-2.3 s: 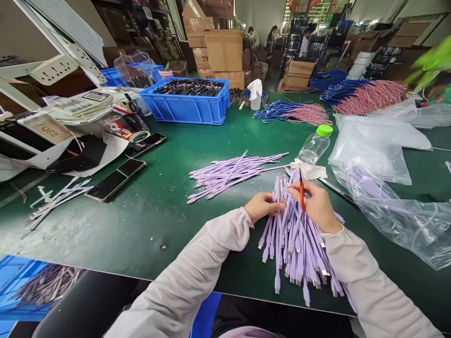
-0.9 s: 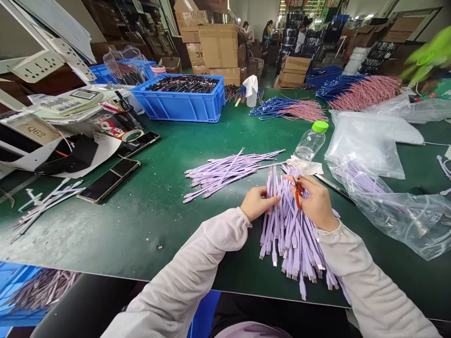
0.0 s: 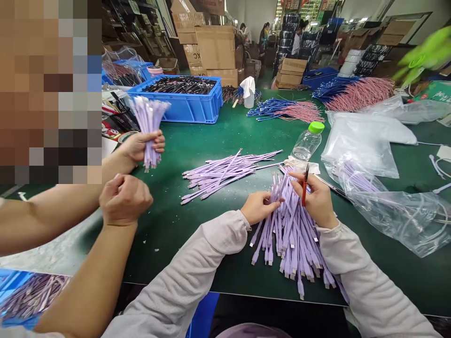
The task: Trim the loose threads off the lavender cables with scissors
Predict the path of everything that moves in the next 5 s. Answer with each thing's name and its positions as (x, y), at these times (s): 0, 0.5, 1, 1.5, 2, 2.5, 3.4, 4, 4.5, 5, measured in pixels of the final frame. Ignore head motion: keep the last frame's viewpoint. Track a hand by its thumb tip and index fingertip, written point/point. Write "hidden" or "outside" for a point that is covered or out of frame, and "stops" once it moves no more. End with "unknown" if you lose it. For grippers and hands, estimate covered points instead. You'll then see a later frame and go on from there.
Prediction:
red-handled scissors: (305, 186) (294, 192) (298, 190) (292, 195) (294, 193) (295, 195) (331, 186) (346, 201) (341, 203) (345, 203)
bunch of lavender cables: (224, 172) (224, 172) (224, 172) (224, 172) (224, 172) (224, 172) (230, 167) (233, 166) (222, 145) (257, 155)
left hand: (282, 204)/(284, 201) (279, 192)/(279, 194) (280, 194)/(283, 191) (281, 190)/(275, 193) (281, 190)/(278, 193) (280, 190)/(284, 193) (254, 190)/(245, 165) (218, 177)/(216, 166) (227, 150)/(224, 153) (249, 164)/(246, 155)
right hand: (293, 183)/(289, 174) (287, 187)/(282, 183) (291, 185)/(285, 178) (285, 190)/(282, 192) (287, 189)/(281, 185) (288, 189)/(281, 179) (327, 190)/(330, 187) (346, 207)/(345, 203) (344, 209)/(345, 205) (348, 208)/(348, 204)

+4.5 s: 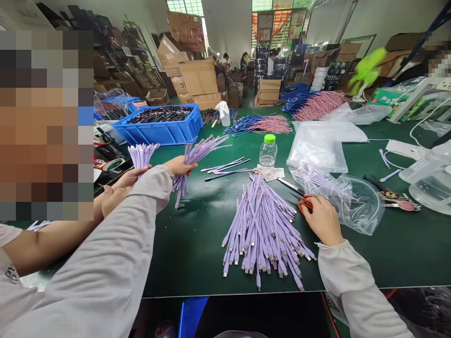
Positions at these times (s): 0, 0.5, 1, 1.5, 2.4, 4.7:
red-handled scissors: (302, 200) (305, 200) (307, 201) (305, 202) (304, 202) (292, 210)
bunch of lavender cables: (192, 161) (227, 167) (226, 166) (194, 153) (189, 162) (180, 202)
left hand: (198, 166)/(197, 168) (224, 176)/(221, 167) (226, 176)/(223, 170) (207, 152)/(202, 148) (201, 144)/(203, 145) (203, 182)/(203, 178)
right hand: (304, 205)/(306, 201) (307, 204)/(308, 200) (307, 204)/(310, 202) (307, 205)/(309, 203) (304, 204)/(308, 201) (284, 262)/(283, 255)

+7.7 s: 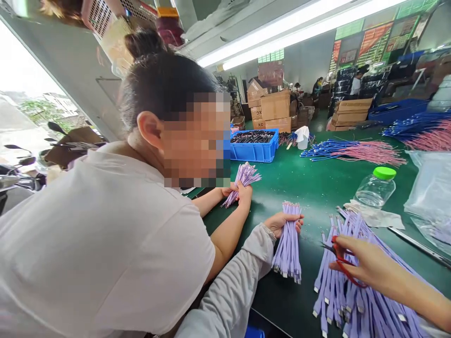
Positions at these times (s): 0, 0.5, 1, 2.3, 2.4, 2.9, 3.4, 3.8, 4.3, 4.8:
red-handled scissors: (340, 256) (337, 268) hidden (349, 226) (347, 226) (346, 222) (347, 221) (346, 221) (344, 228) (344, 229)
bunch of lavender cables: (289, 239) (291, 244) (305, 251) (313, 261) (314, 262) (315, 264) (316, 264) (311, 262) (309, 258) (309, 256)
left hand: (303, 220)/(304, 218) (299, 219)/(301, 220) (316, 230)/(318, 227) (332, 234)/(327, 234) (334, 236)/(327, 234) (339, 244)/(326, 240) (340, 244)/(329, 241) (328, 232)/(327, 232) (326, 229)/(318, 230) (323, 227)/(317, 229)
right hand: (332, 264)/(344, 265) (336, 272)/(342, 277) unknown

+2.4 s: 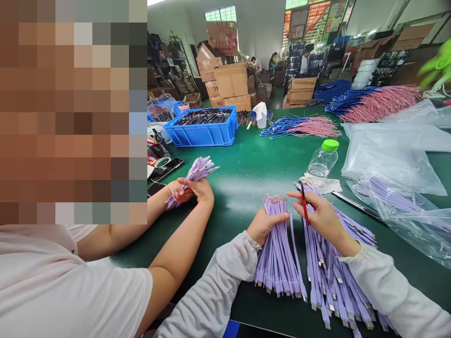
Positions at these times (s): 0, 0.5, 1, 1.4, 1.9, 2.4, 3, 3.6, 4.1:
left hand: (294, 215)/(288, 212) (299, 221)/(287, 219) (299, 221)/(289, 219) (288, 211)/(288, 210) (287, 210)/(280, 210) (284, 208)/(279, 210) (287, 210)/(280, 208) (293, 213)/(287, 211) (282, 209)/(284, 209)
right hand: (295, 203)/(289, 194) (290, 201)/(287, 199) (290, 201)/(292, 207) (301, 202)/(302, 196) (307, 206)/(301, 200) (308, 204)/(303, 201) (303, 204)/(297, 197) (291, 203)/(289, 201) unknown

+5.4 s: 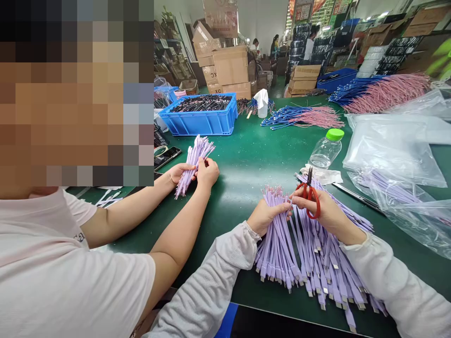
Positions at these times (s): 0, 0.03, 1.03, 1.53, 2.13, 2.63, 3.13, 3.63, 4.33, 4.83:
red-handled scissors: (309, 193) (309, 194) (301, 199) (305, 199) (306, 197) (306, 198) (304, 198) (302, 197) (311, 198) (309, 202)
left hand: (295, 204)/(292, 202) (295, 204)/(292, 202) (285, 197)/(280, 195) (290, 199)/(287, 199) (291, 200)/(287, 201) (291, 200)/(287, 203) (291, 198)/(288, 203) (287, 196)/(286, 202) (289, 201)/(287, 197) (288, 200)/(284, 203)
right hand: (292, 197)/(293, 200) (292, 197)/(293, 200) (305, 198)/(300, 196) (298, 198)/(289, 189) (300, 196)/(294, 194) (294, 200)/(289, 193) (303, 197)/(299, 195) (304, 197)/(300, 194) (299, 195)/(294, 186) (300, 197)/(291, 190)

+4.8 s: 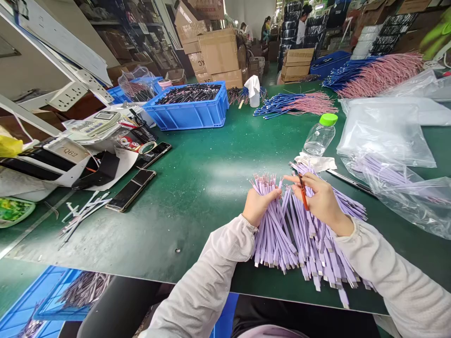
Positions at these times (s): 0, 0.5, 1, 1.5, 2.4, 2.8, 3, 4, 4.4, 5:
red-handled scissors: (303, 191) (307, 188) (305, 188) (304, 188) (309, 180) (310, 181) (305, 186) (294, 199) (301, 186) (301, 189)
left hand: (282, 190)/(279, 193) (283, 190)/(281, 188) (284, 191)/(283, 186) (285, 192)/(284, 187) (290, 196)/(286, 195) (288, 194)/(284, 192) (282, 191)/(280, 186) (278, 189)/(277, 180) (281, 188)/(279, 188) (282, 189)/(279, 190)
right hand: (294, 186)/(285, 180) (296, 185)/(288, 176) (296, 183)/(287, 177) (295, 182)/(288, 177) (295, 184)/(293, 184) (292, 182)/(293, 187) (291, 187)/(294, 185) (279, 202)/(292, 210) (288, 189)/(291, 191) (297, 188)/(288, 179)

